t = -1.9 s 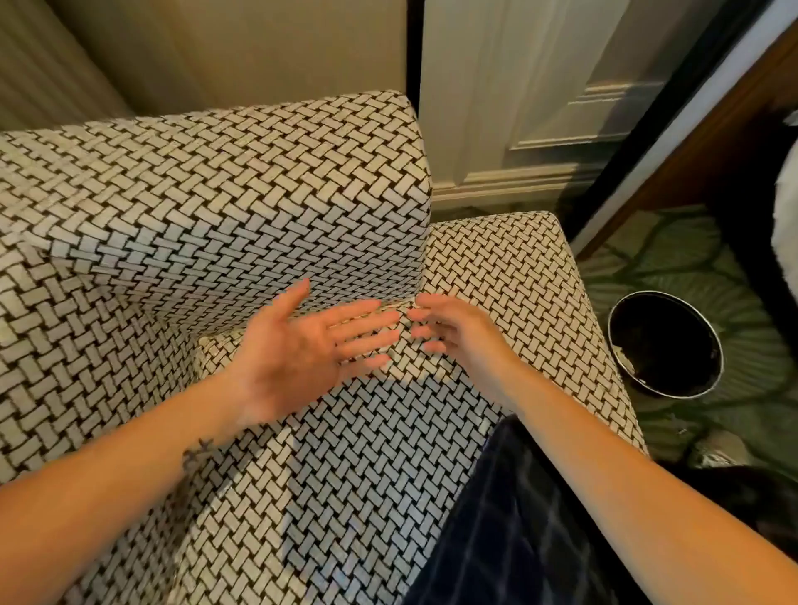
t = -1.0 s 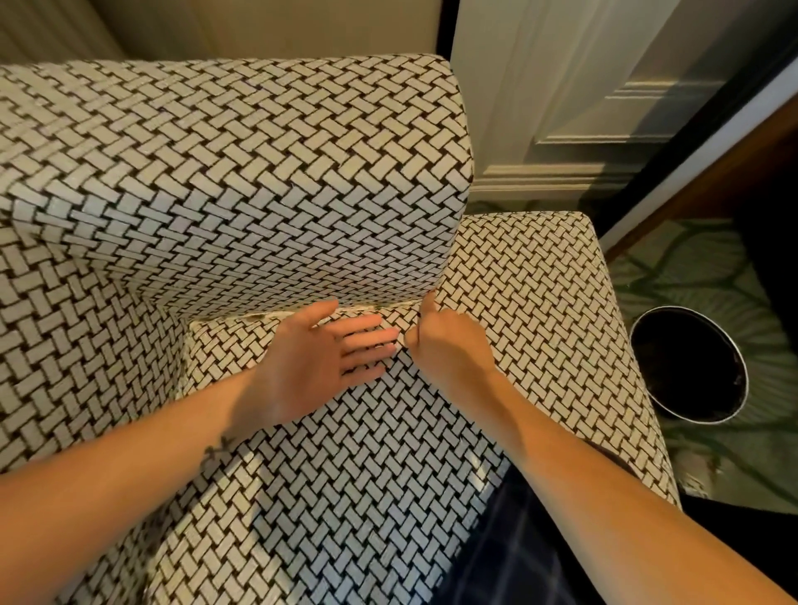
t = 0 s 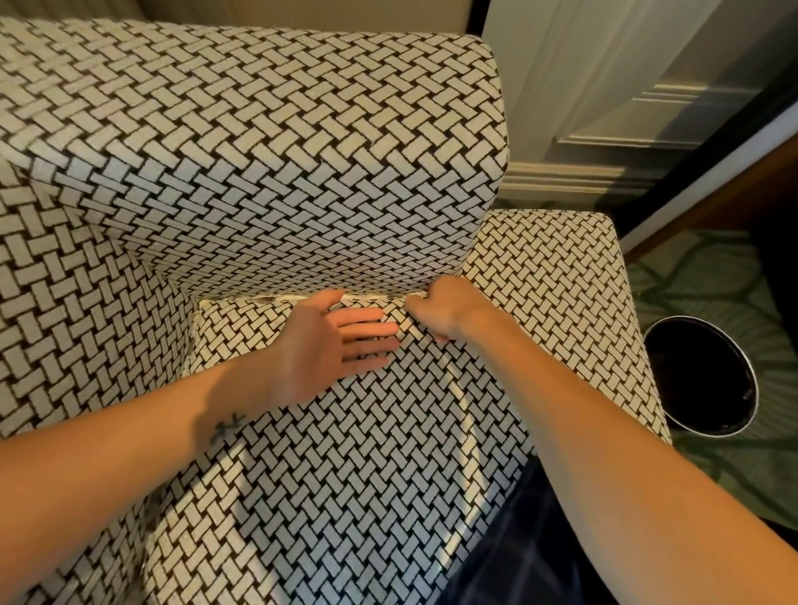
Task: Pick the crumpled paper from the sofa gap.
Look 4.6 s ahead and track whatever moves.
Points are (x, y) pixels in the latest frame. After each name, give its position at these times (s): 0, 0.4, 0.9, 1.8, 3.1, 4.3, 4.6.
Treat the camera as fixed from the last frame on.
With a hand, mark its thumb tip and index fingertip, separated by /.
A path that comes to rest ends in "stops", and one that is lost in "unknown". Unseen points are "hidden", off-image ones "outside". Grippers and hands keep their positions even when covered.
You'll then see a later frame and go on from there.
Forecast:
crumpled white paper: hidden (410, 294) (401, 296) (371, 326) (328, 314) (335, 313) (345, 315)
left hand: (341, 294)/(378, 318) (345, 295)/(382, 321) (346, 296)/(384, 321) (359, 300)/(382, 317) (320, 304)/(345, 295) (323, 306)/(349, 295) (338, 300)/(360, 292)
right hand: (408, 298)/(422, 325) (417, 294)/(428, 320) (411, 291)/(424, 324) (399, 323)/(389, 322) (366, 290)/(382, 316) (362, 322)/(369, 323) (365, 314)/(366, 300)

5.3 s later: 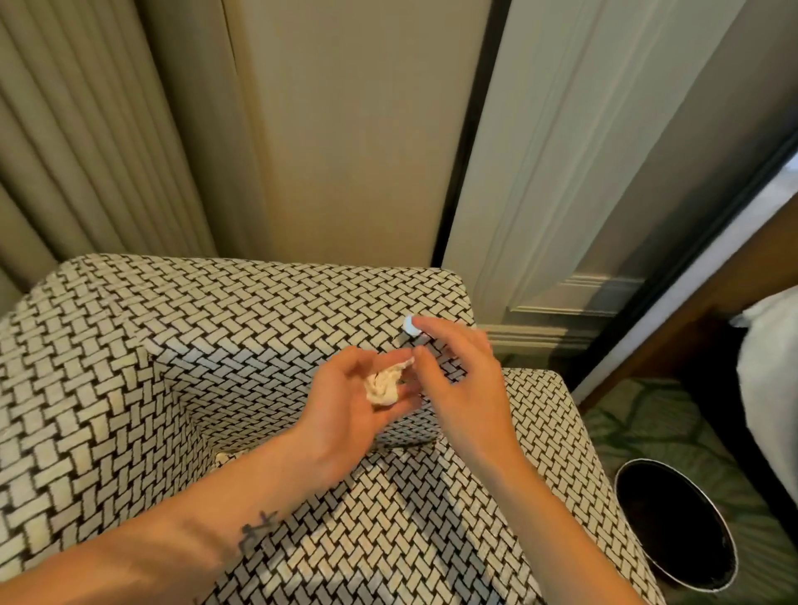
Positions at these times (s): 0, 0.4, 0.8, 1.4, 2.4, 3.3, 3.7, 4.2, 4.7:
crumpled white paper: (384, 385) (378, 392) (381, 402) (355, 438) (337, 467) (340, 467) (358, 466) (343, 462) (328, 458)
silver coin: (411, 324) (404, 309) (397, 296) stops
left hand: (378, 357)/(419, 364) (375, 355)/(415, 358) (369, 365)/(407, 377) (355, 416)/(376, 417) (327, 439)/(355, 448) (331, 443)/(358, 451) (362, 457)/(371, 453) (318, 451)/(333, 431) (310, 434)/(322, 440)
right hand: (418, 349)/(410, 319) (390, 332)/(397, 286) (402, 362)/(409, 310) (406, 445)/(399, 429) (357, 447)/(376, 459) (375, 439)/(367, 440) (368, 457)/(366, 438) (362, 455)/(366, 437) (344, 438)/(356, 456)

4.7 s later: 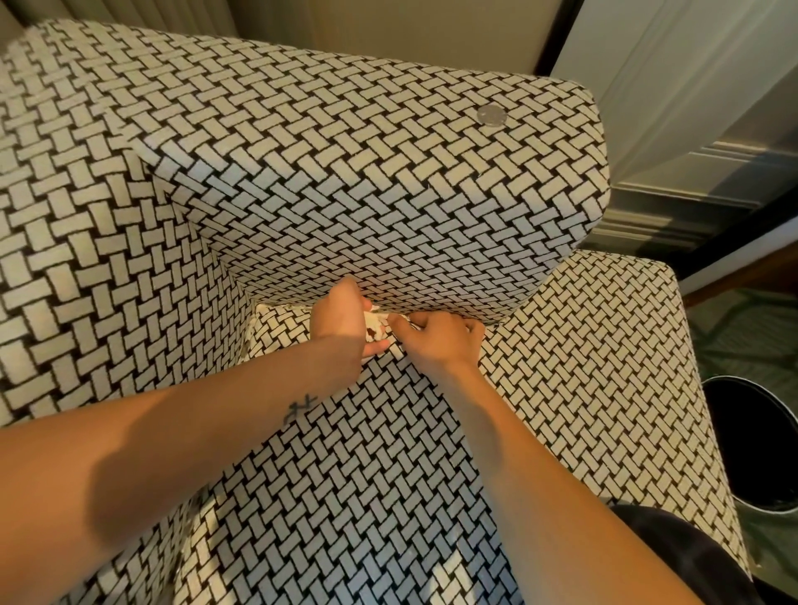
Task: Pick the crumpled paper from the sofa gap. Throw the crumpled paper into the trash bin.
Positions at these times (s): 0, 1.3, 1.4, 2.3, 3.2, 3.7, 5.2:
crumpled white paper: (375, 327) (368, 327) (356, 354) (381, 344) (401, 342) (439, 356) (705, 440)
left hand: (356, 298)/(369, 306) (355, 299)/(375, 314) (342, 324)/(369, 342) (372, 338)/(383, 336) (399, 354)/(408, 346) (475, 371)/(508, 394) (787, 434)/(776, 433)
right hand: (394, 308)/(405, 328) (390, 305)/(400, 317) (392, 306)/(399, 323) (414, 332)/(403, 314) (427, 355)/(421, 335) (487, 402)/(477, 371) outside

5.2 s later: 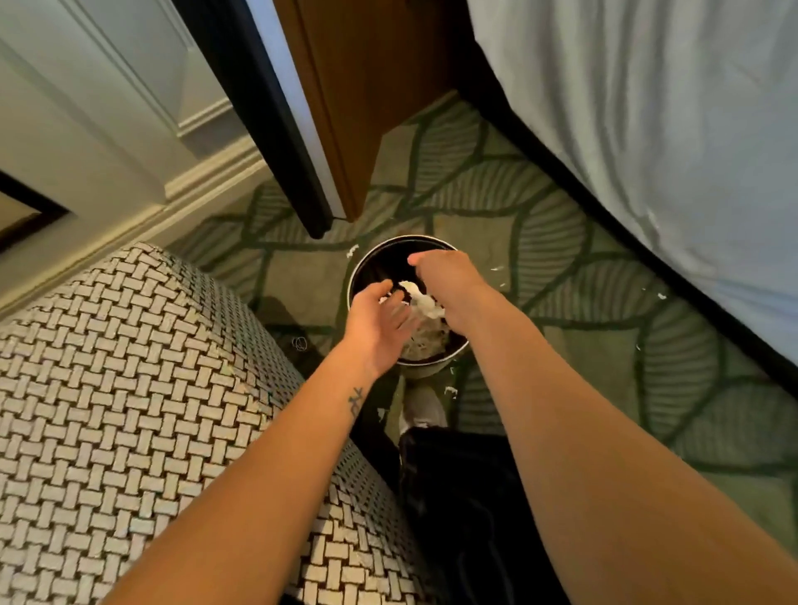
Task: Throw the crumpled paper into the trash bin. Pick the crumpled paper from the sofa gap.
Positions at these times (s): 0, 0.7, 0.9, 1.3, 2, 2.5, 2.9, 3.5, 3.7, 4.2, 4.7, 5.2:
left hand: (394, 290)/(405, 285) (71, 451)/(153, 416) outside outside outside outside outside outside outside outside outside outside
right hand: (422, 269)/(414, 263) (182, 426)/(155, 400) outside outside outside outside outside outside outside outside outside outside

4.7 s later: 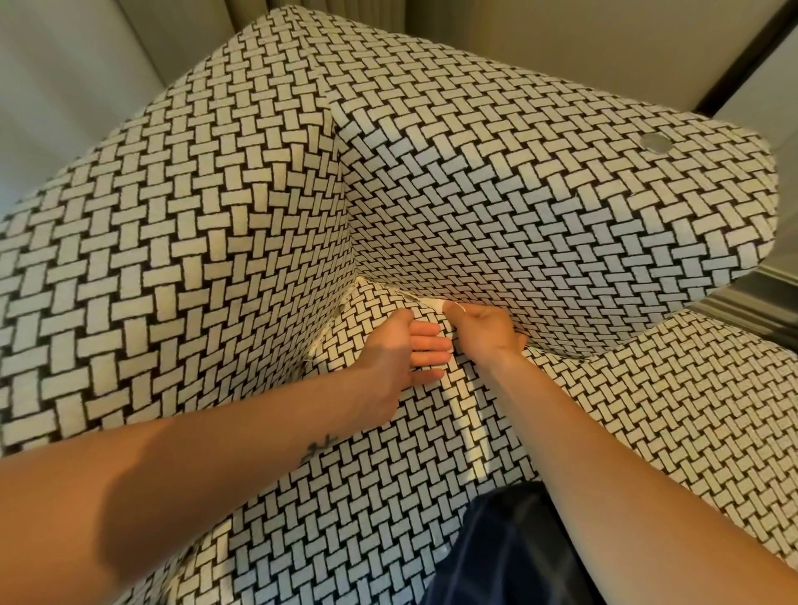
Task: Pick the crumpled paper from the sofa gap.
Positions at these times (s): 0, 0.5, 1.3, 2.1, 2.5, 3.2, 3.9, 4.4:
crumpled white paper: (435, 304) (445, 314) (409, 340) (415, 355) (441, 336) (562, 252) (610, 235) (442, 300)
left hand: (404, 315)/(440, 334) (416, 316)/(431, 319) (412, 328)/(396, 318) (406, 339)/(405, 325) (435, 316)/(434, 311) (556, 212)/(579, 214) (571, 240)/(606, 200) (440, 286)/(440, 283)
right hand: (452, 298)/(444, 311) (461, 317)/(450, 306) (429, 304)/(418, 279) (425, 314)/(412, 294) (464, 300)/(453, 283) (693, 178)/(663, 147) (650, 222)/(667, 132) (518, 292)/(489, 251)

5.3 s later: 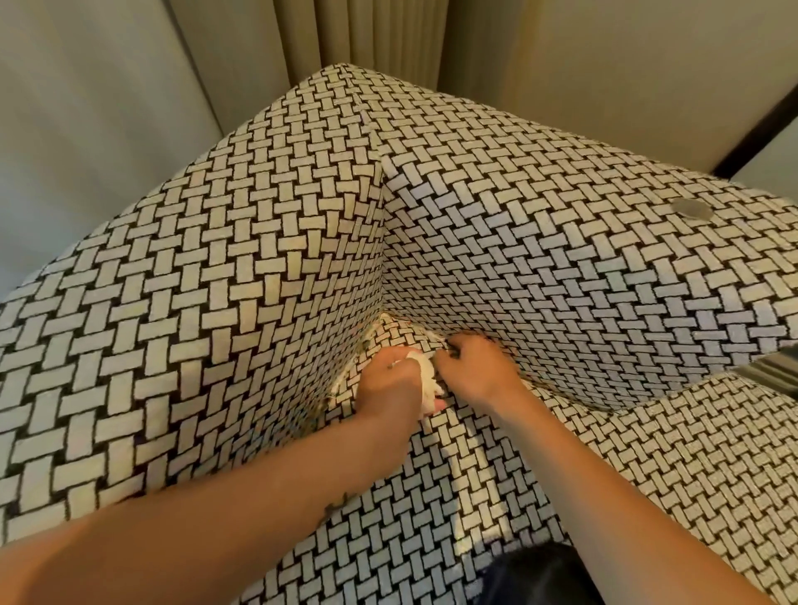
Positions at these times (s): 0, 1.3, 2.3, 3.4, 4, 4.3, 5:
crumpled white paper: (425, 380) (417, 379) (416, 379) (421, 379) (428, 367) (424, 356) (407, 354)
left hand: (407, 378)/(420, 357) (384, 341)/(419, 358) (386, 344)/(416, 360) (397, 341)/(413, 349) (419, 345)/(438, 347) (421, 362)/(420, 344) (414, 352)/(409, 342)
right hand: (436, 350)/(443, 360) (412, 321)/(418, 356) (426, 321)/(426, 350) (429, 324)/(432, 356) (417, 350)/(407, 331) (412, 372)/(418, 318) (442, 351)/(438, 332)

